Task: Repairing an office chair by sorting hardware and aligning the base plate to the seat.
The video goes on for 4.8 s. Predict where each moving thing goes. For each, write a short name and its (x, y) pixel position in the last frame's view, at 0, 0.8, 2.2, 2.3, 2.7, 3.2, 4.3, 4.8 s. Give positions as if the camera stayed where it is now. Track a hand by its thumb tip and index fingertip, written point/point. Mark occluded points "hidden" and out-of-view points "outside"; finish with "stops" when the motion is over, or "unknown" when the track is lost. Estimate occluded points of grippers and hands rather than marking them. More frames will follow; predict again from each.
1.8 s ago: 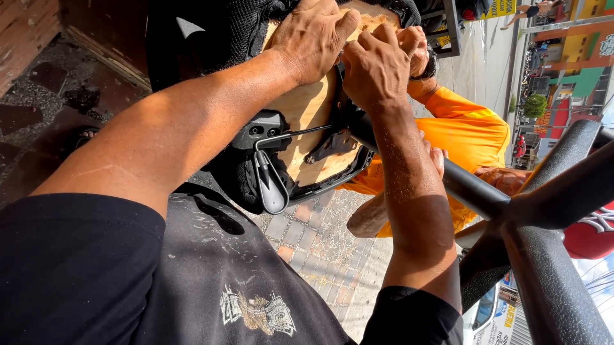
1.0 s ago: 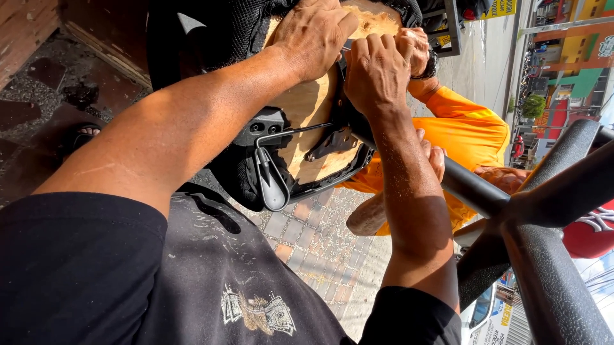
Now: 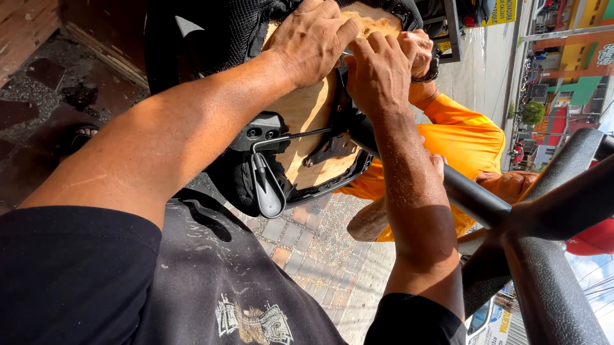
left hand: (338, 39)/(347, 35) (336, 43)/(349, 27) (333, 46)/(349, 31) (332, 47)/(348, 33) (336, 41)/(359, 25) (343, 42)/(363, 21) (331, 45)/(353, 20) (333, 44)/(353, 20)
right hand: (349, 61)/(357, 54) (352, 60)/(352, 49) (358, 54)/(349, 61) (357, 52)/(351, 61) (358, 57)/(353, 63) (354, 58)/(354, 43) (344, 63)/(357, 73) (345, 61)/(349, 74)

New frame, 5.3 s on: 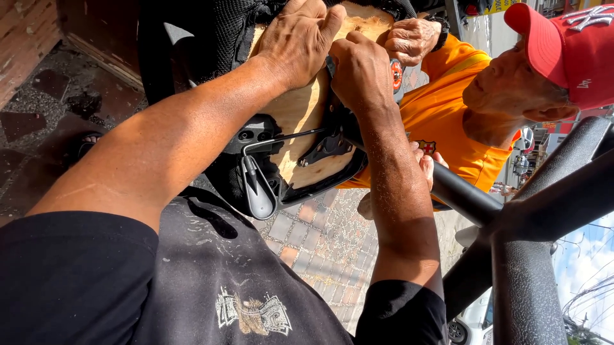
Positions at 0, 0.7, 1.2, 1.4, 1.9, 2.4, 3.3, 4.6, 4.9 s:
left hand: (324, 33)/(337, 14) (323, 36)/(336, 17) (325, 39)/(336, 19) (322, 41)/(335, 20) (321, 34)/(333, 19) (327, 36)/(342, 10) (318, 54)/(323, 58) (320, 46)/(325, 44) (324, 44)/(337, 28)
right hand: (344, 65)/(338, 63) (336, 56)/(346, 59) (333, 58)/(342, 57) (335, 49)/(350, 67) (328, 56)/(342, 58) (334, 47)/(343, 65) (336, 161)/(348, 160) (316, 163)/(320, 166) (339, 63)/(336, 52)

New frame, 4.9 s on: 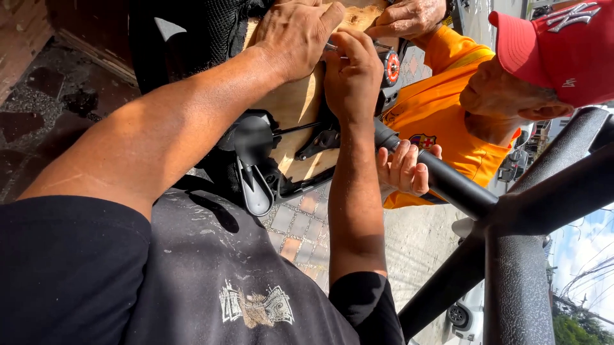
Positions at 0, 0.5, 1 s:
right hand: (335, 54)/(333, 43) (333, 37)/(333, 49) (334, 43)/(340, 49)

